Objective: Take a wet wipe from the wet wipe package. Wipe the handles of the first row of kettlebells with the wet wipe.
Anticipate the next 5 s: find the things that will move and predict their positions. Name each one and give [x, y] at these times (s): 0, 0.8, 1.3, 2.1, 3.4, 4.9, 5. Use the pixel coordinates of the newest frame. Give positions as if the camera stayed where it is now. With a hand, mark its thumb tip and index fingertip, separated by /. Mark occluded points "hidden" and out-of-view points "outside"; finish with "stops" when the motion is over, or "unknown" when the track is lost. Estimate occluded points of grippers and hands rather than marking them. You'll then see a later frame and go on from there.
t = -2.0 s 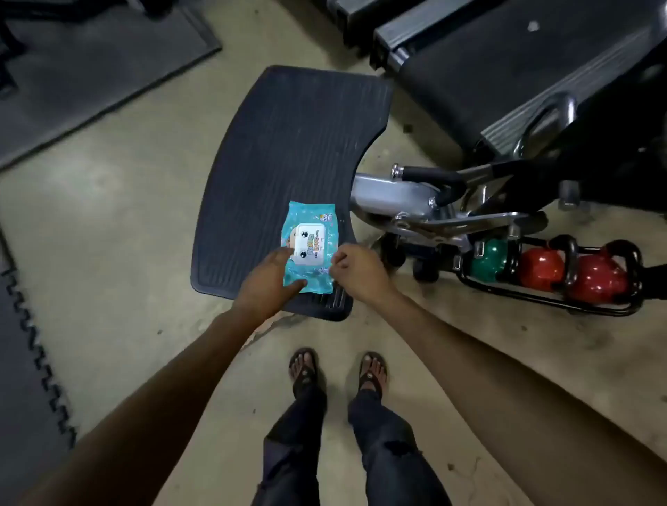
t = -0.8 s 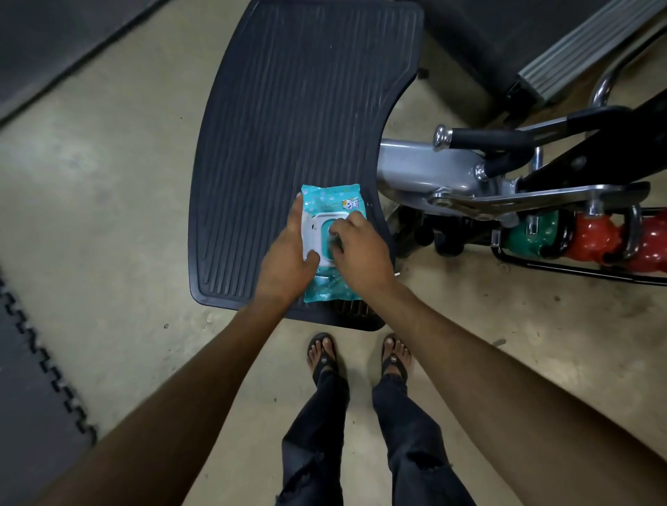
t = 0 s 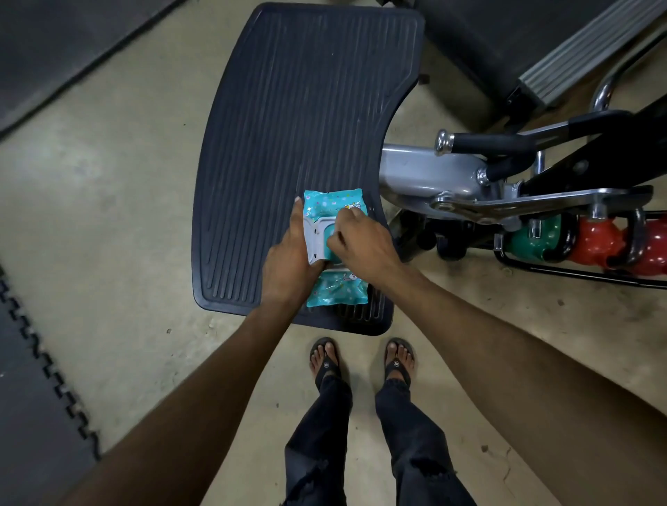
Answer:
white wet wipe: hidden hidden [330, 215] outside outside outside outside
left hand: [332, 246]/[293, 199] [328, 261]/[294, 201] [326, 263]/[302, 204] outside outside outside outside
right hand: [336, 232]/[342, 230] [341, 236]/[340, 238] [357, 209]/[353, 208] unknown

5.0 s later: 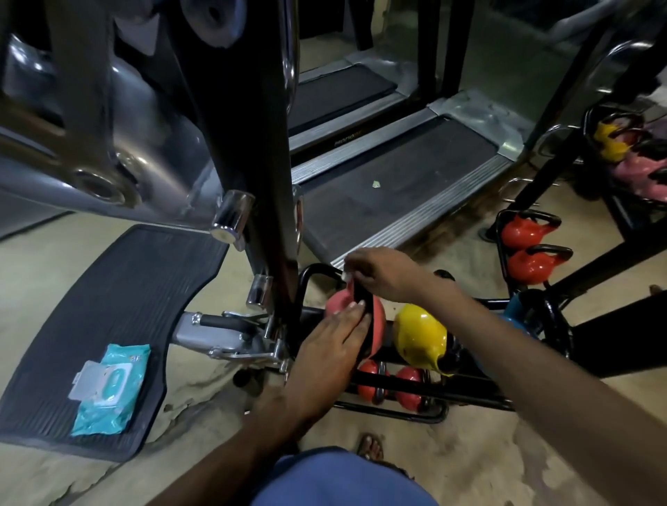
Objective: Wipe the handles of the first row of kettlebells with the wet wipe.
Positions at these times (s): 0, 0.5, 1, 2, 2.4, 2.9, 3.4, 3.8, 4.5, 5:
white wet wipe: [346, 275] hidden hidden hidden [374, 271] [365, 263] [357, 256] [347, 264] [345, 278] [366, 316]
left hand: [352, 351]/[365, 316] [348, 370]/[355, 351] [325, 306]/[340, 283] [362, 331]/[361, 270] [362, 327]/[369, 284] [360, 323]/[370, 304] [367, 323]/[374, 284] [359, 325]/[374, 287] [362, 327]/[371, 292] [349, 279]/[365, 273]
right hand: [351, 272]/[354, 277] [348, 309]/[358, 310] [363, 350]/[354, 343] [367, 281]/[360, 278] [366, 269]/[371, 268] [340, 275]/[345, 278] [362, 257]/[366, 263] [348, 255]/[357, 267] [365, 276]/[345, 277] [367, 346]/[360, 319]

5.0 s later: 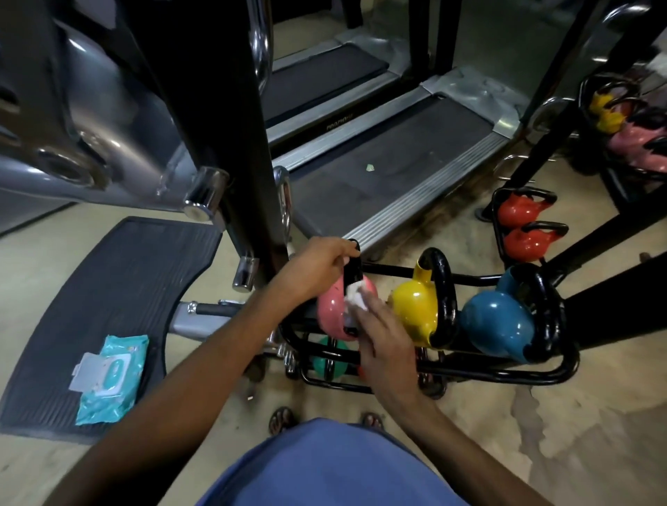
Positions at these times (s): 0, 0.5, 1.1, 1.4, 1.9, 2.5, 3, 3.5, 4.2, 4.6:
white wet wipe: [356, 295] [362, 302] [367, 310] [370, 307] [364, 292] [365, 252] hidden hidden [364, 245] hidden
left hand: [339, 259]/[356, 253] [341, 269]/[350, 264] [360, 310]/[357, 259] [358, 308]/[357, 256] [352, 305]/[359, 252] [344, 324]/[358, 278] [350, 330]/[356, 285] [354, 320]/[360, 277] [352, 317]/[358, 278] [358, 342]/[366, 300]
right hand: [359, 325]/[351, 298] [351, 327]/[348, 323] [369, 310]/[352, 303] [367, 310]/[355, 300] [364, 293]/[358, 286] [354, 254]/[352, 255] [345, 241]/[348, 238] [345, 240]/[351, 250] [367, 239]/[348, 248] [336, 248]/[342, 251]

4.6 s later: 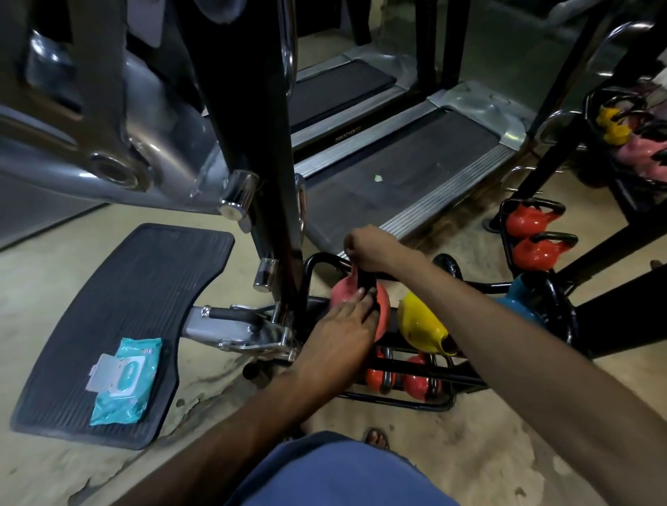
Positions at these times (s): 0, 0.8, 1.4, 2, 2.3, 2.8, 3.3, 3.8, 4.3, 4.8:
white wet wipe: hidden hidden [351, 269] [357, 250] hidden hidden hidden [378, 327] [378, 319] [382, 322]
left hand: [371, 344]/[379, 303] [381, 333]/[383, 287] [375, 335]/[380, 296] [336, 246]/[351, 221] [355, 255]/[367, 260] [368, 285]/[367, 250] [369, 291]/[363, 260] [367, 317]/[368, 266] [369, 314]/[370, 262] [366, 309]/[369, 267]
right hand: [349, 253]/[355, 256] [358, 239]/[363, 244] [369, 271]/[352, 270] [359, 270]/[352, 255] [360, 322]/[357, 312] [368, 338]/[366, 332] [373, 348]/[372, 342] [382, 326]/[377, 306] [381, 321]/[373, 311] [373, 311]/[366, 315]

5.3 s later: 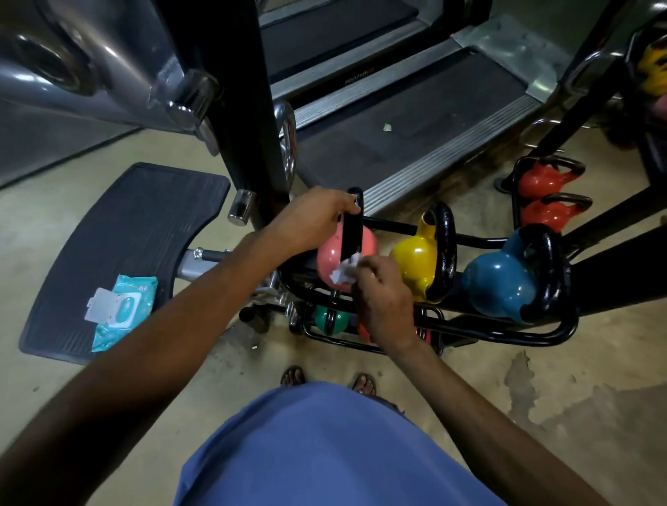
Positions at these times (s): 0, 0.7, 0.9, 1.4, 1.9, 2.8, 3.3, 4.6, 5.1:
white wet wipe: [346, 270] [346, 210] [355, 234] [366, 232] [352, 185] [354, 181] [352, 184] [333, 213] [333, 206]
left hand: [323, 212]/[356, 211] [331, 234]/[348, 203] [346, 265]/[345, 212] [343, 260]/[353, 206] [337, 256]/[355, 209] [345, 274]/[356, 226] [357, 287]/[362, 242] [351, 297]/[362, 248] [355, 277]/[363, 222]
right hand: [355, 276]/[354, 268] [348, 227]/[351, 220] [361, 234]/[363, 235] [366, 235]/[360, 236] [353, 180]/[364, 187] [355, 188]/[357, 200] [357, 184]/[362, 194] [339, 208]/[347, 208] [367, 208]/[360, 222]

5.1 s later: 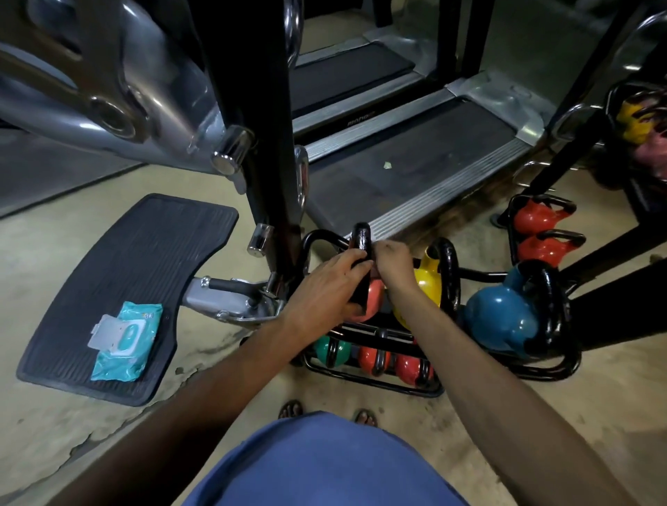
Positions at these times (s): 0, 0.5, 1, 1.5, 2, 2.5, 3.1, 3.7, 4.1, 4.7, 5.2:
white wet wipe: [342, 240] [342, 234] [357, 218] [347, 240] [371, 269] [366, 290] [356, 280] [373, 266] [376, 274] [429, 243] [424, 255]
left hand: [363, 308]/[372, 256] [358, 306]/[372, 261] [355, 324]/[370, 262] [355, 332]/[361, 284] [353, 292]/[357, 227] [334, 265]/[361, 228] [365, 254]/[361, 239] [357, 269]/[366, 228] [361, 271]/[367, 225] [447, 302]/[451, 258] [452, 307]/[456, 272]
right hand: [375, 242]/[368, 255] [369, 242]/[357, 231] [363, 219]/[359, 226] [367, 258]/[352, 238] [373, 271]/[361, 273] [370, 291]/[366, 289] [349, 309]/[350, 305] [374, 266]/[359, 259] [371, 285]/[362, 277] [440, 240]/[436, 242] [431, 241]/[430, 239]

